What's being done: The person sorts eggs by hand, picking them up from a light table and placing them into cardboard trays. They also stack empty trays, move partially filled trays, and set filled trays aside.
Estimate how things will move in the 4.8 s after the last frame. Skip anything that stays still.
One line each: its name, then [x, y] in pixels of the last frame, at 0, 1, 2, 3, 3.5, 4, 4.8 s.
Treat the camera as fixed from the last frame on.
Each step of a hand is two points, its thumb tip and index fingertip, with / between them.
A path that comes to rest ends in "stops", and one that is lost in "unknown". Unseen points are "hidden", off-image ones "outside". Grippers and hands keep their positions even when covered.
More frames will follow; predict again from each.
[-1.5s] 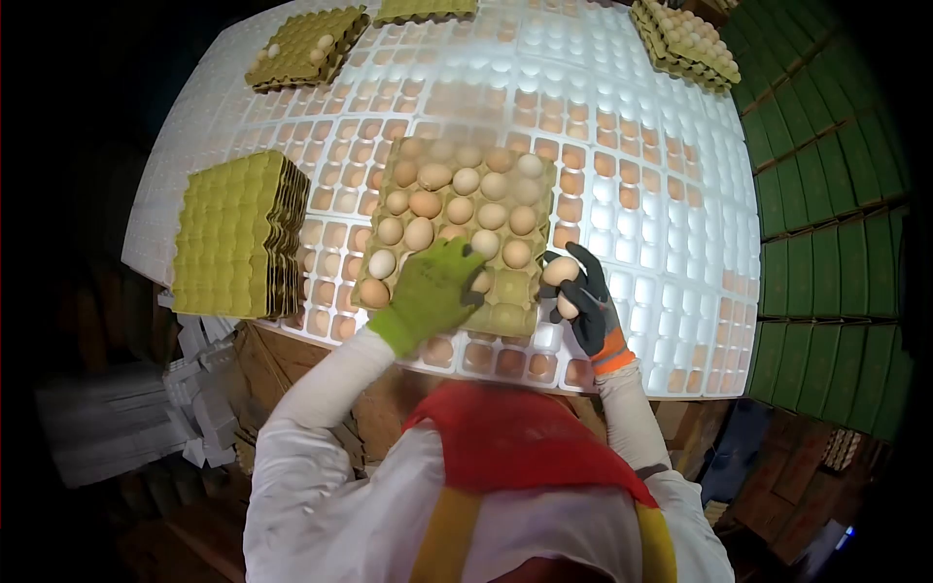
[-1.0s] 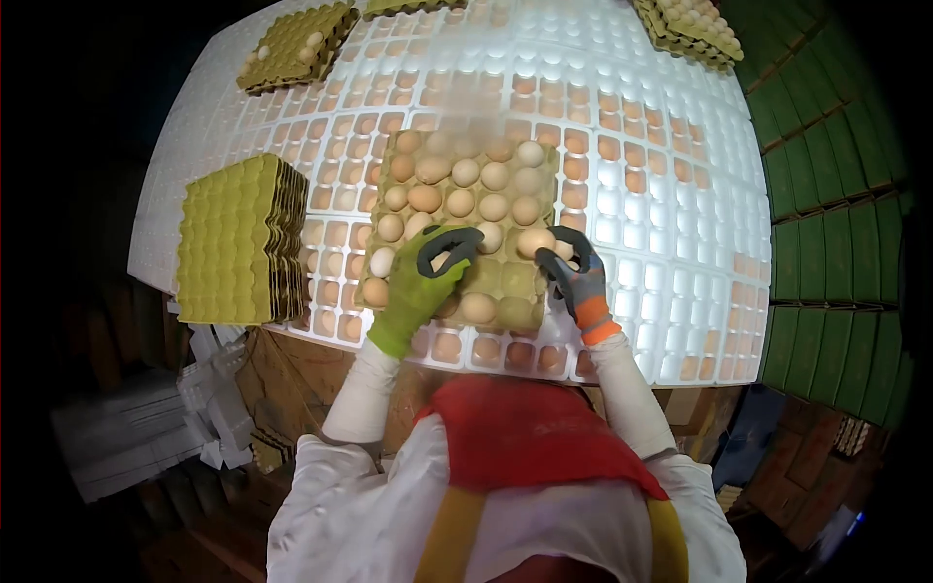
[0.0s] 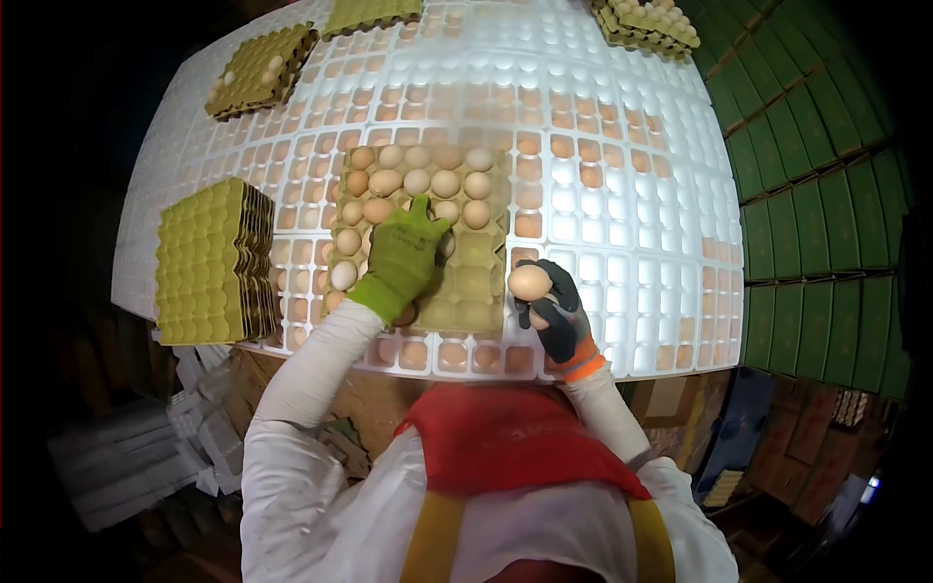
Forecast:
handful of eggs: [532, 291] [639, 222] hidden hidden hidden hidden hidden
handful of eggs: [442, 245] [569, 197] hidden hidden hidden hidden hidden
handful of eggs: hidden hidden [407, 310] [376, 246] [358, 238] [381, 238] [488, 216]
handful of eggs: hidden hidden [331, 307] [311, 279] [344, 241] [311, 267] [363, 295]
left hand: [436, 255]/[444, 227] [581, 192]/[572, 174] [334, 325]/[322, 293] [312, 283]/[312, 255] [337, 258]/[342, 226] [316, 276]/[315, 244] [323, 301]/[353, 268]
right hand: [541, 297]/[534, 262] [623, 207]/[628, 193] [414, 324]/[411, 293] [379, 249]/[369, 229] [355, 246]/[340, 217] [380, 246]/[383, 220] [469, 225]/[467, 209]

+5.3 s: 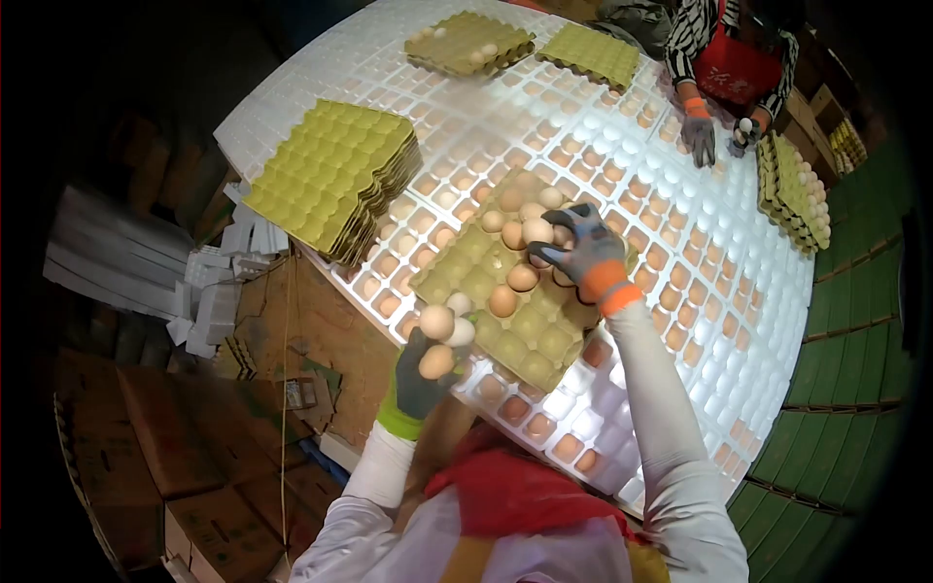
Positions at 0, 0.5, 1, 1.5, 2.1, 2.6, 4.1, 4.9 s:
handful of eggs: [544, 233] [658, 420] [668, 410] [679, 410] hidden hidden hidden hidden
handful of eggs: [443, 338] [590, 431] [632, 388] hidden hidden hidden hidden hidden
handful of eggs: hidden hidden hidden hidden hidden hidden [456, 196] [553, 220]
handful of eggs: hidden hidden hidden hidden [509, 300] [509, 300] [517, 224] [643, 376]
left hand: [414, 326]/[450, 311] [593, 445]/[600, 411] [635, 391]/[649, 368] [605, 411]/[615, 391] [431, 319]/[426, 296] [482, 283]/[491, 256] [448, 183]/[471, 166] [553, 236]/[561, 213]
right hand: [541, 247]/[554, 218] [661, 417]/[655, 405] [654, 413]/[664, 392] [671, 417]/[681, 400] [646, 367]/[649, 349] [530, 321]/[538, 302] [518, 244]/[529, 222] [640, 373]/[627, 358]

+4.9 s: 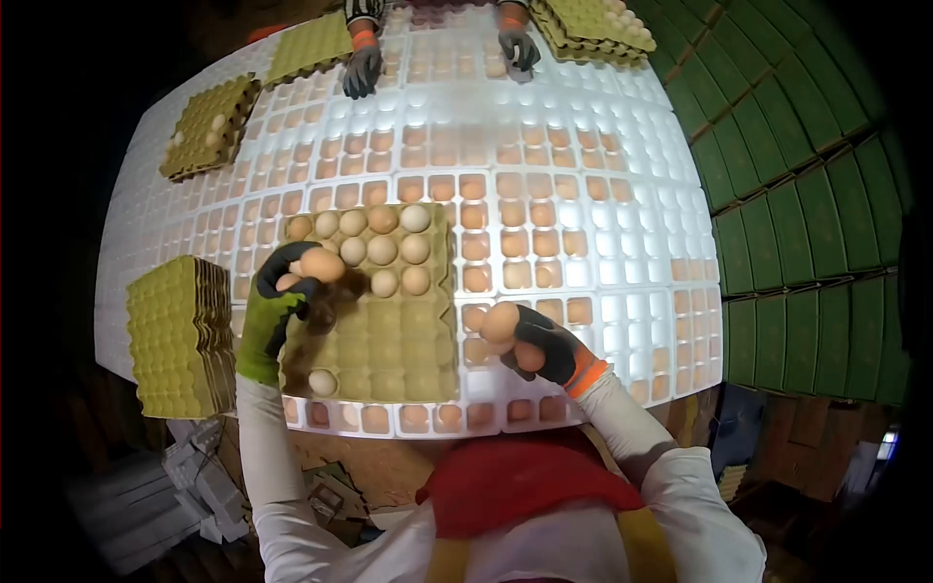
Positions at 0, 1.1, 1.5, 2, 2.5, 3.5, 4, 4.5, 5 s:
handful of eggs: hidden hidden [414, 280] [414, 280] [451, 269] [443, 250] [419, 213] [590, 291] [603, 347]
handful of eggs: hidden hidden [383, 283] [383, 283] [370, 283] [347, 248] [349, 251] [506, 319] [500, 372]
left hand: [318, 285]/[317, 253] [632, 259]/[637, 241] [602, 300]/[608, 274] [324, 349]/[308, 321] [363, 292]/[362, 267] [340, 255]/[337, 226] [350, 264]/[343, 234] [517, 333]/[510, 300] [521, 399]/[518, 371]
right hand: [512, 326]/[494, 316] [650, 210]/[645, 195] [608, 256]/[603, 243] [432, 288]/[431, 246] [452, 294]/[445, 271] [451, 252]/[433, 218] [414, 231]/[418, 198] [595, 281]/[575, 281] [613, 325]/[583, 336]

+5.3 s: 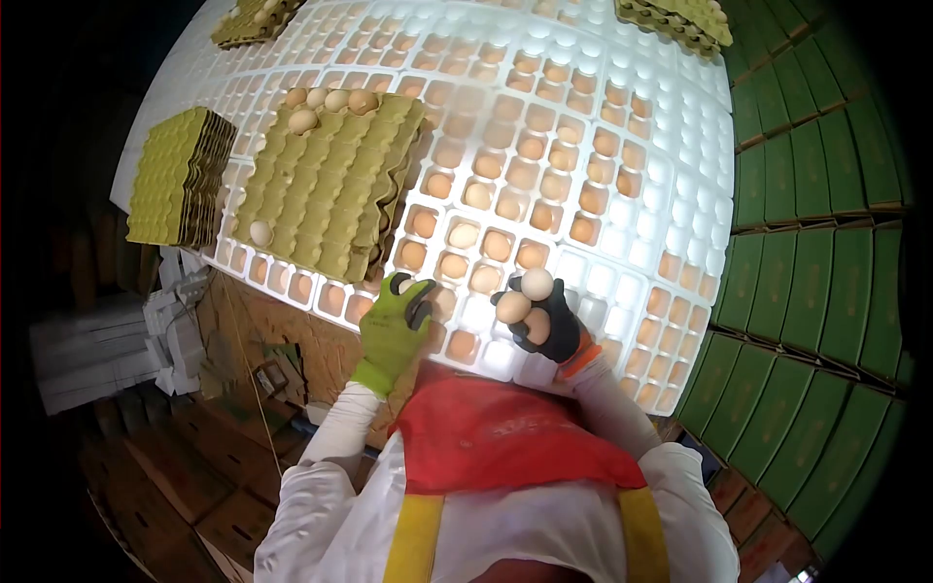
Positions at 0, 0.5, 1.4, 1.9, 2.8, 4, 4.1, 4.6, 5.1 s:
handful of eggs: [528, 303] [534, 292] [504, 323] hidden hidden hidden hidden hidden hidden
handful of eggs: [434, 303] [470, 319] hidden hidden hidden hidden hidden hidden hidden
handful of eggs: [302, 121] [302, 121] [302, 121] [302, 121] [291, 115] [241, 20] stops
left hand: [421, 306]/[427, 276] [464, 328]/[463, 302] [374, 323]/[369, 298] [267, 186]/[263, 161] [284, 137]/[277, 102] [250, 12]/[246, 12] [248, 7]/[244, 6] [241, 23]/[252, 12] [240, 241]/[244, 204]
right hand: [516, 309]/[510, 285] [525, 302]/[540, 272] [486, 361]/[479, 350] [403, 221]/[393, 208] [321, 95]/[334, 82] [285, 85]/[298, 70] [302, 91]/[311, 78] [332, 147]/[345, 135] [284, 226]/[282, 202]

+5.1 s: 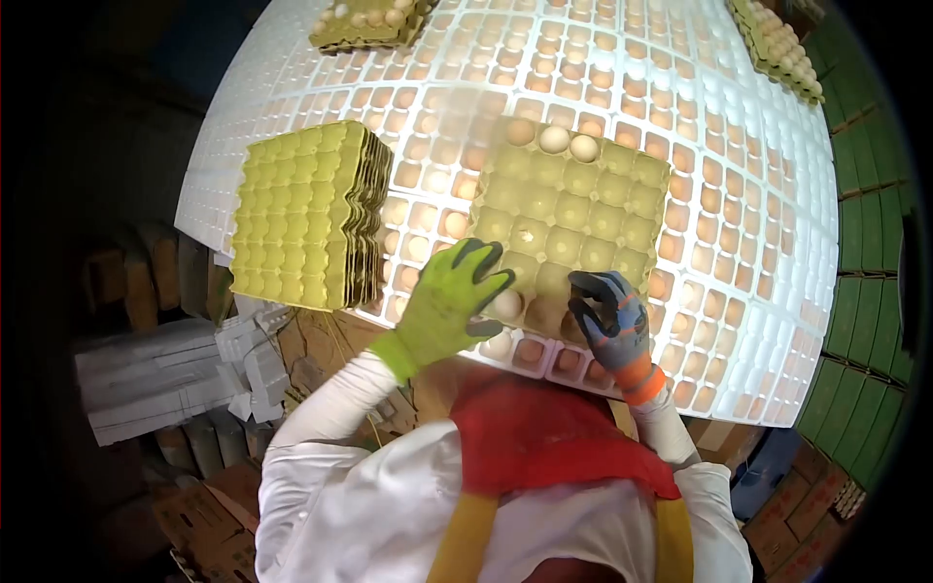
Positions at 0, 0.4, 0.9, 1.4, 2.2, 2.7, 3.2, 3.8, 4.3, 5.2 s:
olive cardboard egg tray: [569, 230] [569, 230] [569, 230] [569, 230] [569, 230] [569, 230] [569, 230] [569, 230] [565, 212] [294, 214]
white egg: [506, 305] [437, 158] [338, 9] outside outside hidden hidden hidden hidden hidden
brown egg: [520, 131] [520, 131] [520, 131] [520, 131] [520, 109] [704, 297] [732, 338] hidden hidden hidden
pair of pale eggs: [569, 143] [569, 143] [569, 143] [569, 143] [605, 160] [720, 366] [754, 351] hidden hidden hidden
left hand: [501, 322]/[510, 277] [440, 177]/[432, 144] [343, 7]/[333, 19] [511, 133]/[535, 95] [513, 109]/[510, 87] [711, 301]/[711, 280] [737, 353]/[743, 326] [720, 356]/[733, 323] [480, 257]/[448, 224] [298, 182]/[270, 151]
right hand: [574, 307]/[576, 281] [580, 298]/[579, 278] [582, 292]/[583, 284] [582, 162]/[598, 118] [592, 169]/[600, 129] [726, 359]/[717, 346] [746, 360]/[763, 340] [767, 318]/[776, 306] [625, 339]/[665, 286] [346, 284]/[343, 233]

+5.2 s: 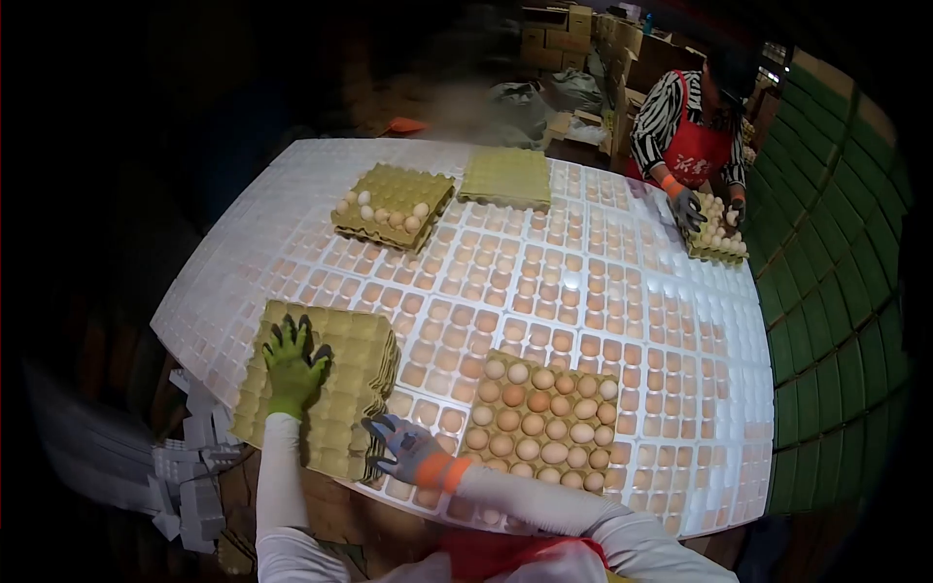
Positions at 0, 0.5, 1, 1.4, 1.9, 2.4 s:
handful of eggs: hidden [548, 475] [556, 482] [565, 467] [557, 454] [592, 414]
handful of eggs: [583, 481] [583, 481] [579, 480] [595, 481] [628, 463] [601, 458]
left hand: [323, 359]/[302, 322] [435, 409]/[434, 378] [556, 489]/[567, 471] [562, 473]/[566, 447] [559, 463]/[564, 438] [590, 436]/[588, 428]
right hand: [370, 459]/[369, 417] [645, 449]/[643, 439] [581, 493]/[588, 472] [593, 493]/[602, 469] [617, 473]/[624, 447] [594, 471]/[605, 446]

